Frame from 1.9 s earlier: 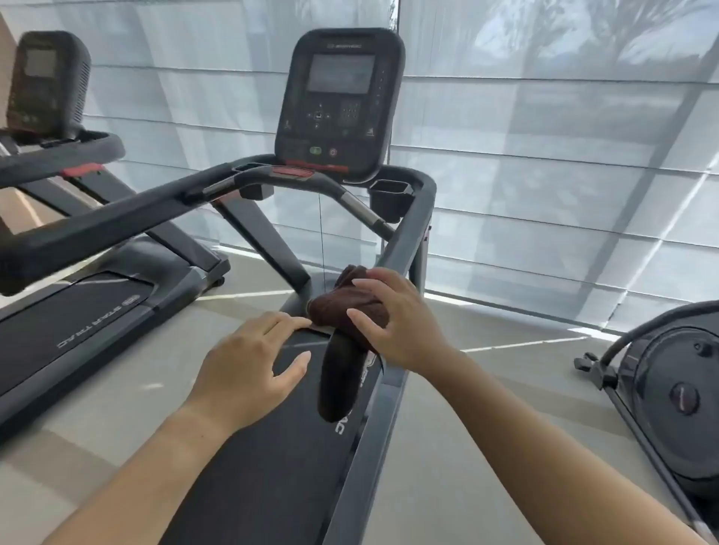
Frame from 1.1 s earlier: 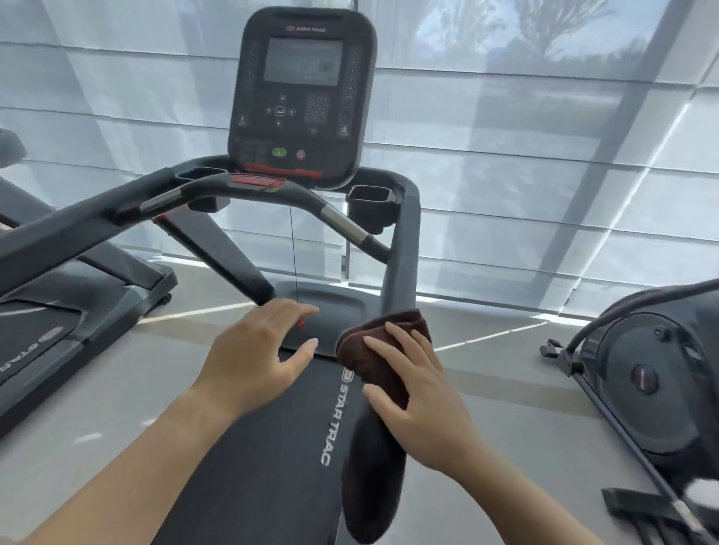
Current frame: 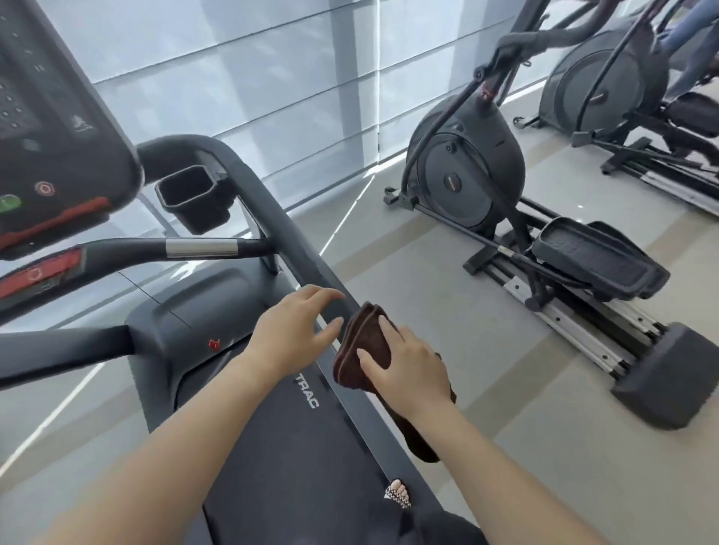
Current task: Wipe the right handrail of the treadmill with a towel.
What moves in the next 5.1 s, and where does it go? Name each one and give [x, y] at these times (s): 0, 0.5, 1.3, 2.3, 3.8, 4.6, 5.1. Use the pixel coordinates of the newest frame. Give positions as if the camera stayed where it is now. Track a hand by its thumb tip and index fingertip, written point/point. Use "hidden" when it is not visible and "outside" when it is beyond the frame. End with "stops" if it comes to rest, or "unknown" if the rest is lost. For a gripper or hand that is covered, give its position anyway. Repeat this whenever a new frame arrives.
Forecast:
dark brown towel: [364, 348] [374, 361] [383, 378] [391, 379] [330, 287] [326, 287] [332, 296]
left hand: [340, 316]/[344, 292] [358, 298]/[366, 291] [361, 298]/[359, 311] [361, 297]/[363, 313] [321, 246]/[320, 255] [319, 246]/[316, 253] [315, 241]/[311, 251]
right hand: [360, 351]/[381, 316] [371, 354]/[395, 321] [365, 373]/[401, 347] [367, 365]/[420, 346] [328, 263]/[359, 278] [328, 273]/[346, 278] [323, 284]/[358, 283]

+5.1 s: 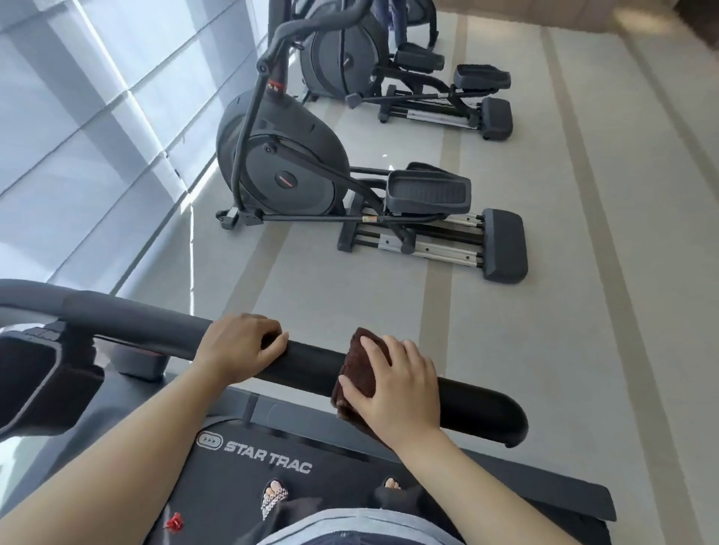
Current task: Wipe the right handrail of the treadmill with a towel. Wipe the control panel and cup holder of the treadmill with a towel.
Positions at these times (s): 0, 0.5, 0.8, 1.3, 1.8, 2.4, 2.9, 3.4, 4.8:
dark brown towel: [357, 376] [362, 379] [291, 365] [218, 350] [248, 369] [277, 374] [235, 366] [122, 371] outside
left hand: [284, 332]/[275, 343] [273, 327]/[275, 341] [239, 332]/[240, 328] [180, 396]/[172, 382] [190, 396]/[166, 403] [186, 397]/[166, 399] [104, 454]/[99, 464] [11, 476]/[24, 474] outside
right hand: [344, 374]/[366, 343] [347, 397]/[366, 349] [278, 376]/[298, 329] [200, 361]/[221, 315] [225, 372]/[242, 318] [256, 373]/[267, 325] [224, 372]/[220, 333] [100, 370]/[85, 331] outside

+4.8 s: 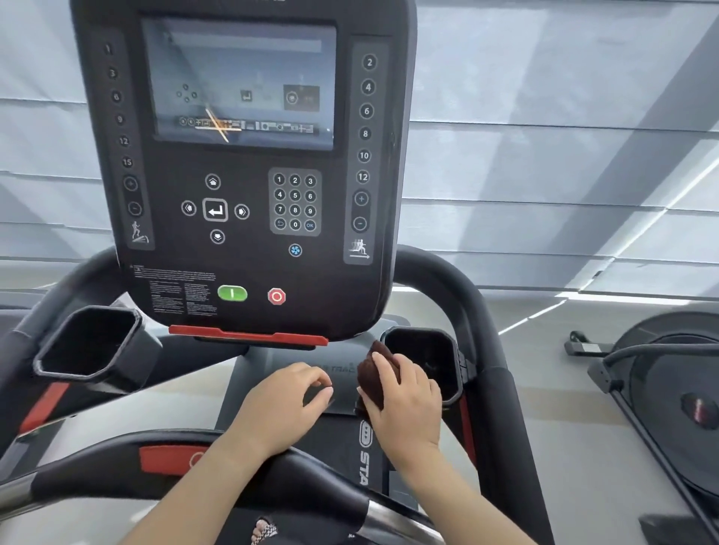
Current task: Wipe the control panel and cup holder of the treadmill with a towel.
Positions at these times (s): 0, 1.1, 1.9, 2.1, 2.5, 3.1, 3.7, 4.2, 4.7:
dark brown towel: [374, 379] [394, 358] [385, 370] [368, 371] [363, 358] [368, 375] [432, 350] [433, 359] [432, 394]
right hand: [362, 397]/[377, 363] [375, 347]/[382, 325] [365, 368]/[374, 343] [348, 370]/[360, 337] [353, 370]/[366, 342] [361, 403]/[368, 374] [415, 339]/[427, 318] [421, 352]/[425, 331] [417, 390]/[425, 354]

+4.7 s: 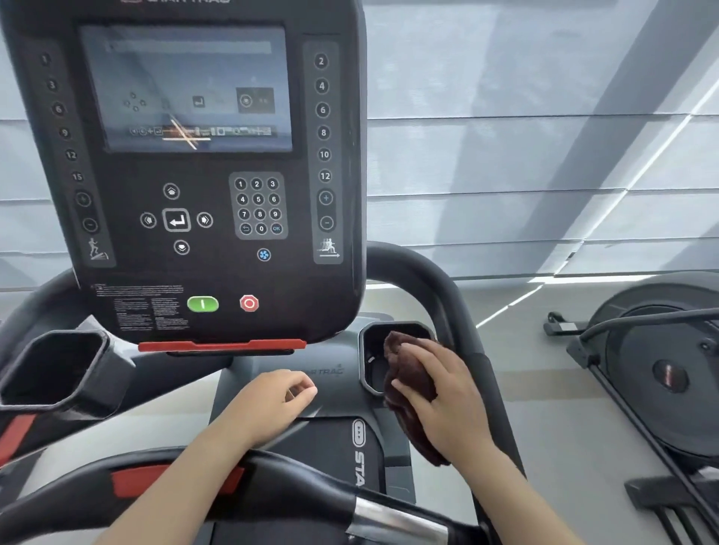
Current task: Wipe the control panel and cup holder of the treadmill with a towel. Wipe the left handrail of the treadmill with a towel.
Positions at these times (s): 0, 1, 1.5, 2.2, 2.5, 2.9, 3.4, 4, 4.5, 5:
dark brown towel: [411, 385] [292, 488] [369, 533] [417, 541] [321, 521] [244, 495] [178, 489] outside outside outside
left hand: [313, 389]/[315, 395] [219, 427]/[224, 439] [217, 432]/[199, 463] [284, 480]/[290, 463] [271, 481]/[281, 458] [121, 512]/[147, 450] outside outside outside outside
right hand: [396, 383]/[402, 347] [273, 470]/[285, 415] [363, 503]/[384, 471] [406, 530]/[422, 489] [292, 529]/[321, 468] [210, 503]/[248, 444] [158, 487]/[187, 439] outside outside outside

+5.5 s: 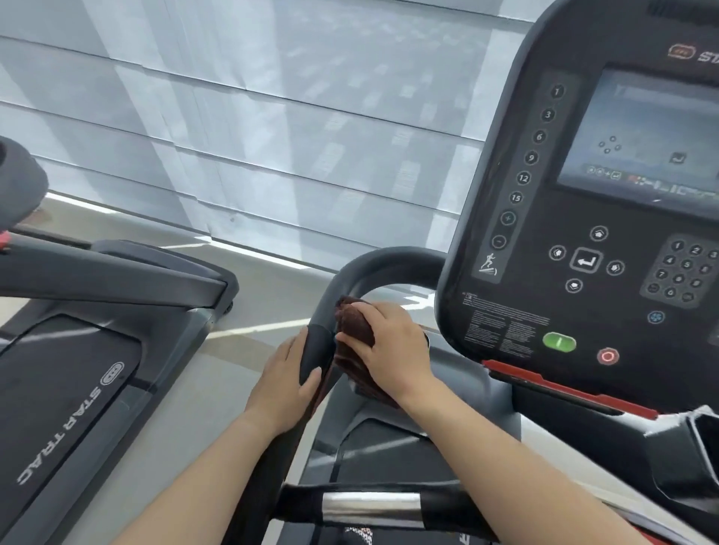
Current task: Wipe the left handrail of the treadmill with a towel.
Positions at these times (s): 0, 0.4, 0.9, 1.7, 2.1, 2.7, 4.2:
dark brown towel: [357, 340] [344, 351] [383, 337] [401, 361] [394, 365] [378, 334] [303, 358]
left hand: [318, 365]/[305, 324] [321, 364]/[310, 321] [319, 364]/[307, 320] [316, 364]/[305, 324] [318, 363]/[306, 321] [317, 365]/[304, 324] [296, 407]/[288, 398]
right hand: [341, 331]/[352, 307] [330, 353]/[337, 335] [373, 331]/[379, 304] [391, 374]/[403, 341] [391, 352]/[406, 328] [371, 326]/[376, 302] [281, 359]/[282, 331]

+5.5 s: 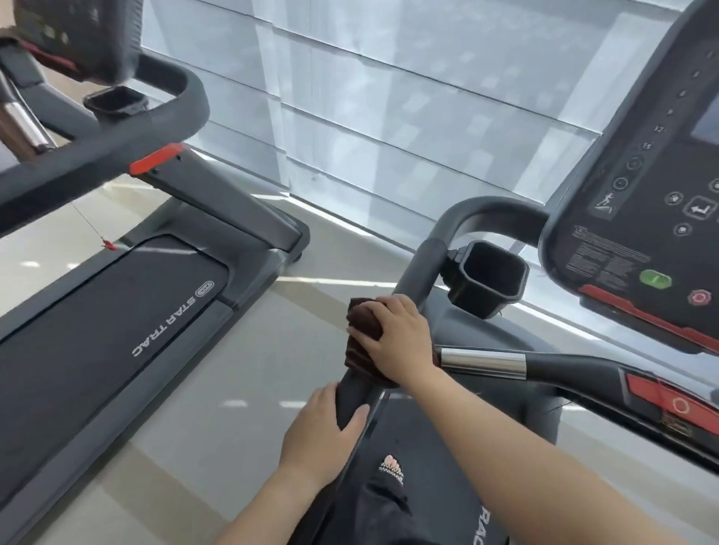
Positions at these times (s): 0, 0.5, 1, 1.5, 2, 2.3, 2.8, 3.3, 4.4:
dark brown towel: [366, 337] [367, 334] [364, 338] [344, 382] [292, 459] [309, 433] [314, 448] [299, 475] [272, 519]
left hand: [365, 400]/[353, 384] [365, 401]/[353, 387] [368, 403]/[351, 385] [355, 435]/[335, 408] outside/[290, 502] outside/[285, 499] outside/[288, 498] outside/[292, 506] [186, 533]/[209, 489]
right hand: [350, 326]/[361, 308] [351, 320]/[360, 303] [345, 319]/[350, 305] [325, 371]/[330, 352] [277, 450]/[292, 419] [296, 413]/[310, 390] [300, 432]/[316, 399] [283, 462]/[310, 413] [265, 488]/[315, 451]

